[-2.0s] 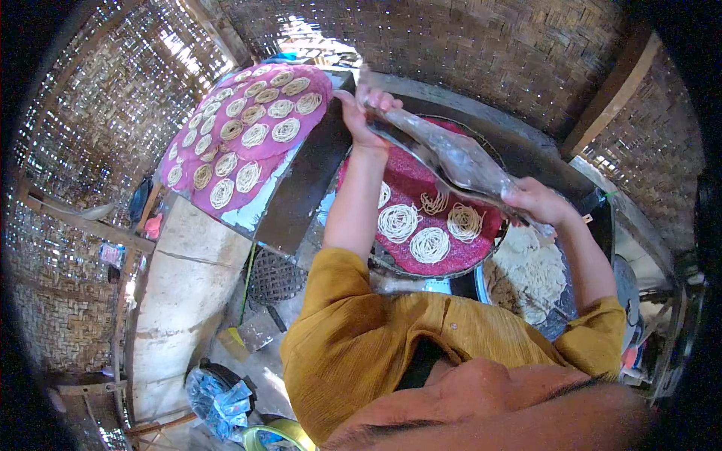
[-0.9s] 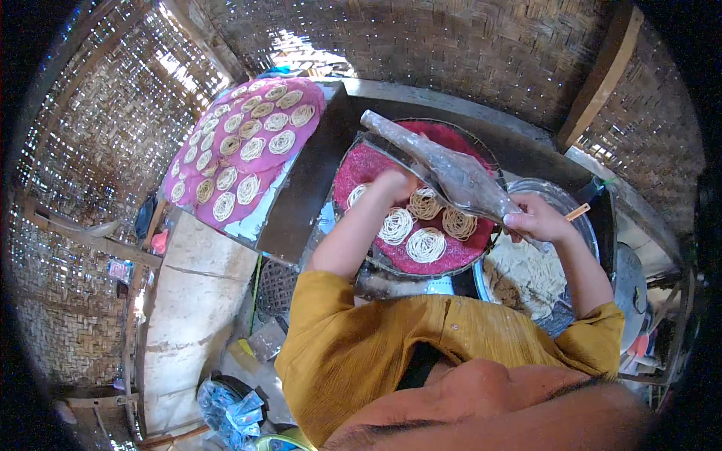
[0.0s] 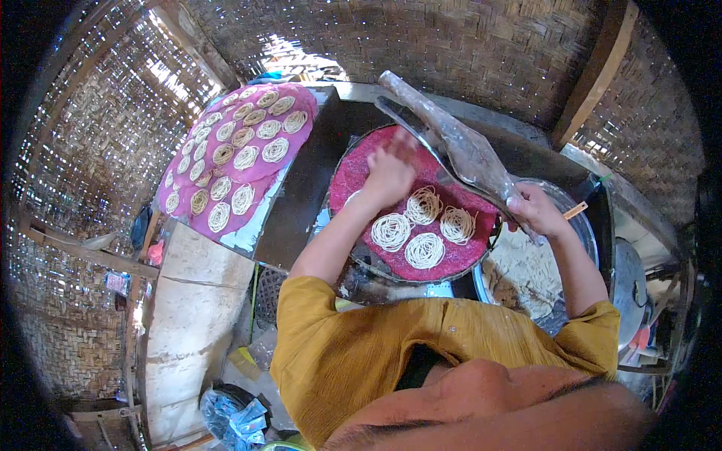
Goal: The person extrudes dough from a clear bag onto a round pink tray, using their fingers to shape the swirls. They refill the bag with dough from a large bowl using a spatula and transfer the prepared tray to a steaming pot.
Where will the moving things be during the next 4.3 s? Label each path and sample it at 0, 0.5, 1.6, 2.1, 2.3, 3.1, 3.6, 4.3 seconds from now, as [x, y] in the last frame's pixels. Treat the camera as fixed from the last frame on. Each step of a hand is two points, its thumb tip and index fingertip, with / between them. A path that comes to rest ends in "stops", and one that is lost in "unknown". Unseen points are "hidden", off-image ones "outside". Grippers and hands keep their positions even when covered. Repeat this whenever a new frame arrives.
metal dough press barrel with two handles: [446, 160] [410, 166] [379, 165] [402, 166] [407, 165] [385, 153] [306, 257] [304, 283]
wooden press plunger with white piston: [472, 152] [418, 143] [397, 153] [421, 154] [426, 153] [400, 140] [280, 247] [278, 279]
left hand: [418, 163]/[416, 146] [304, 94]/[337, 71] [268, 112]/[291, 84] [400, 135]/[417, 145] [411, 150]/[425, 163] [409, 174]/[398, 146] [280, 232]/[298, 224] [296, 269]/[298, 244]
right hand: [510, 201]/[505, 209] [456, 155]/[455, 188] [443, 171]/[441, 163] [466, 181]/[470, 187] [467, 180]/[473, 185] [447, 174]/[445, 184] [460, 188]/[455, 181] [481, 209]/[472, 208]

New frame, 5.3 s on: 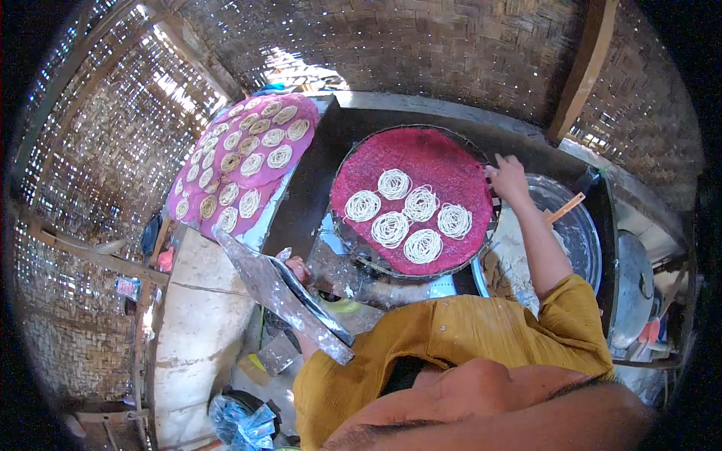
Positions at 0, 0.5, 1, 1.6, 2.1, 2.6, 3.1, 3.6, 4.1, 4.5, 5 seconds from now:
metal dough press barrel with two handles: [293, 288] [307, 284] [323, 280] [465, 198] [560, 250] [525, 237] [447, 239] [399, 258] [421, 266] [449, 219] [551, 230]
wooden press plunger with white piston: [269, 284] [279, 281] [300, 277] [482, 181] [597, 280] [630, 284] [555, 229] [508, 241] [514, 256] [504, 241] [569, 246]
dough-covered spatula with brown handle: hidden [589, 308] [589, 308] [589, 308] [589, 308] [589, 308] [589, 308] [582, 281] [538, 293] [579, 282] [640, 234]
left hand: [289, 279]/[294, 280] [289, 278]/[298, 274] [313, 254]/[314, 243] [470, 214]/[461, 202] [532, 261]/[533, 257] [526, 252]/[528, 229] [483, 236]/[483, 203] [442, 254]/[425, 224] [465, 261]/[446, 231] [480, 227]/[473, 208] [557, 238]/[556, 212]
right hand: [492, 169]/[494, 163] [499, 229]/[495, 231] [485, 283]/[486, 289] [518, 226]/[506, 241] [573, 286]/[587, 268] [662, 274]/[675, 265] [554, 277]/[560, 260] [566, 282]/[566, 280] [539, 291]/[538, 288] [589, 292]/[594, 295] [632, 236]/[634, 219]

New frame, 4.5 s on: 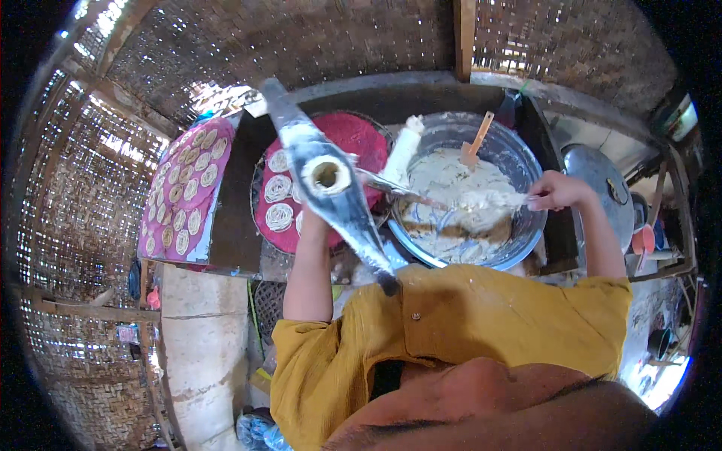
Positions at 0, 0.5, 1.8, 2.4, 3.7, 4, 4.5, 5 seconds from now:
metal dough press barrel with two handles: [326, 177] [441, 153] [427, 134] [398, 118] [268, 134] [274, 139] [331, 183] [338, 183]
wooden press plunger with white piston: [391, 180] [470, 162] hidden [445, 171] [371, 137] [398, 165] [414, 145] [335, 152]
dough-covered spatula with brown handle: [513, 201] [524, 109] [512, 124] [460, 147] [519, 193] hidden hidden hidden
left hand: [360, 175]/[348, 160] [449, 159]/[442, 134] [432, 136]/[426, 122] [389, 107]/[403, 99] [301, 120]/[294, 111] [301, 147]/[303, 117] [349, 202]/[345, 167] [367, 211]/[363, 173]
right hand: [531, 208]/[540, 211] [529, 121]/[525, 102] [474, 151]/[465, 136] [490, 160]/[493, 155] [521, 196]/[530, 178] [475, 164]/[398, 189] [415, 174]/[422, 105] [377, 228]/[349, 167]

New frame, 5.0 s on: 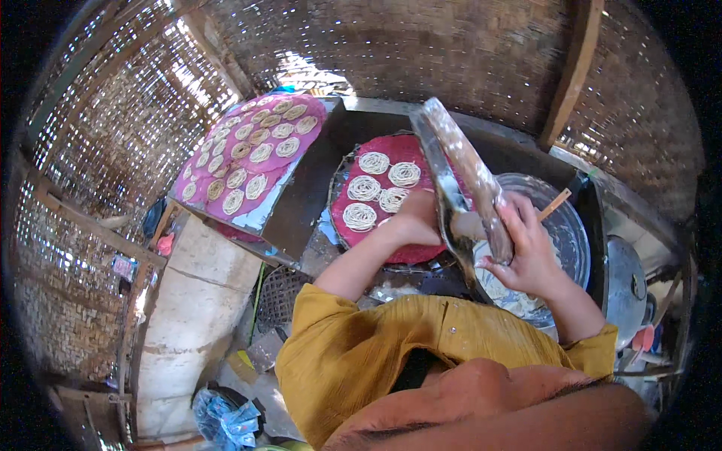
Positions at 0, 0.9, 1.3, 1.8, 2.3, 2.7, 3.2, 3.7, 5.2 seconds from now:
metal dough press barrel with two handles: [451, 209] [454, 198] [440, 209] [424, 200] [425, 203] [449, 203] [458, 194] [456, 176] [418, 159]
wooden press plunger with white piston: [479, 183] [487, 173] [457, 186] [454, 190] [454, 196] [483, 202] [485, 191] [486, 179] [439, 151]
left hand: [457, 242]/[461, 207] [392, 121]/[409, 77] [359, 126]/[385, 130] [336, 126]/[363, 134] [328, 132]/[351, 143] [401, 137]/[433, 148] [448, 197]/[459, 202] [427, 202]/[427, 178] [319, 104]/[349, 80]
right hand: [482, 262]/[497, 202] [540, 219]/[492, 225] [499, 222]/[490, 240] [502, 240]/[494, 238] [504, 251]/[495, 228] [519, 252]/[509, 232] [516, 243]/[508, 224] [515, 229]/[507, 221] [479, 187]/[479, 183]

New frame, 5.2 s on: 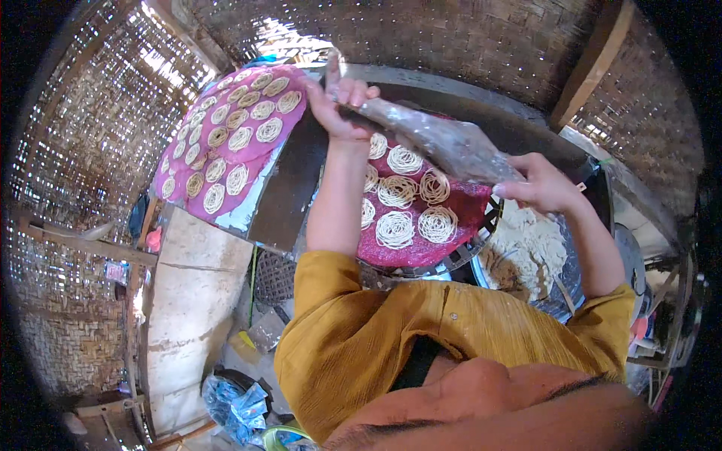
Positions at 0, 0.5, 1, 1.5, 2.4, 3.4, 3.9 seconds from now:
metal dough press barrel with two handles: [426, 156] [455, 173] [459, 159] [473, 145] [503, 180] [454, 220] [456, 229]
wooden press plunger with white piston: [453, 147] [483, 167] [484, 155] [503, 145] [532, 174] [472, 207] [486, 221]
left hand: [298, 85]/[336, 54] [351, 88]/[400, 71] [450, 146]/[459, 153] [435, 189]/[434, 164] [316, 167]/[296, 145] [351, 120]/[390, 102] [334, 124]/[381, 99]
right hand: [499, 194]/[495, 182] [522, 214]/[517, 208] [517, 203]/[517, 200] [529, 193]/[525, 195] [559, 236]/[540, 235] [507, 233]/[506, 254] [528, 249]/[523, 255]

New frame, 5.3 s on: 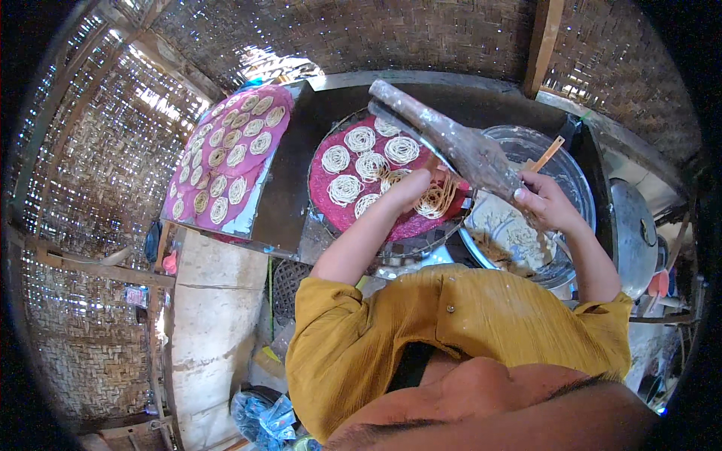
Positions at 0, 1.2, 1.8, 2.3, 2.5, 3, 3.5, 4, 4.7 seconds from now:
metal dough press barrel with two handles: [446, 160] [514, 156] [533, 191] [499, 179] [508, 186] [515, 192] [412, 168] [340, 180] [374, 177]
wooden press plunger with white piston: [474, 156] [534, 141] [590, 235] [605, 229] [589, 231] [602, 184] [513, 146] [447, 169] [463, 173]
dough-covered spatula with brown handle: hidden [579, 263] [579, 263] [579, 263] [579, 263] [579, 263] [575, 246] [572, 236] [547, 246]
left hand: [438, 162]/[453, 164] [500, 161]/[500, 156] [512, 201]/[507, 203] [499, 185]/[497, 168] [500, 187]/[498, 178] [501, 189]/[505, 182] [450, 154]/[446, 129] [349, 188]/[364, 149] [425, 168]/[402, 144]
right hand: [514, 196]/[507, 193] [521, 135]/[527, 92] [604, 215]/[617, 163] [639, 203]/[656, 181] [613, 198]/[630, 168] [626, 156]/[640, 153] [544, 221]/[550, 198] [566, 238]/[565, 236] [547, 250]/[549, 242]

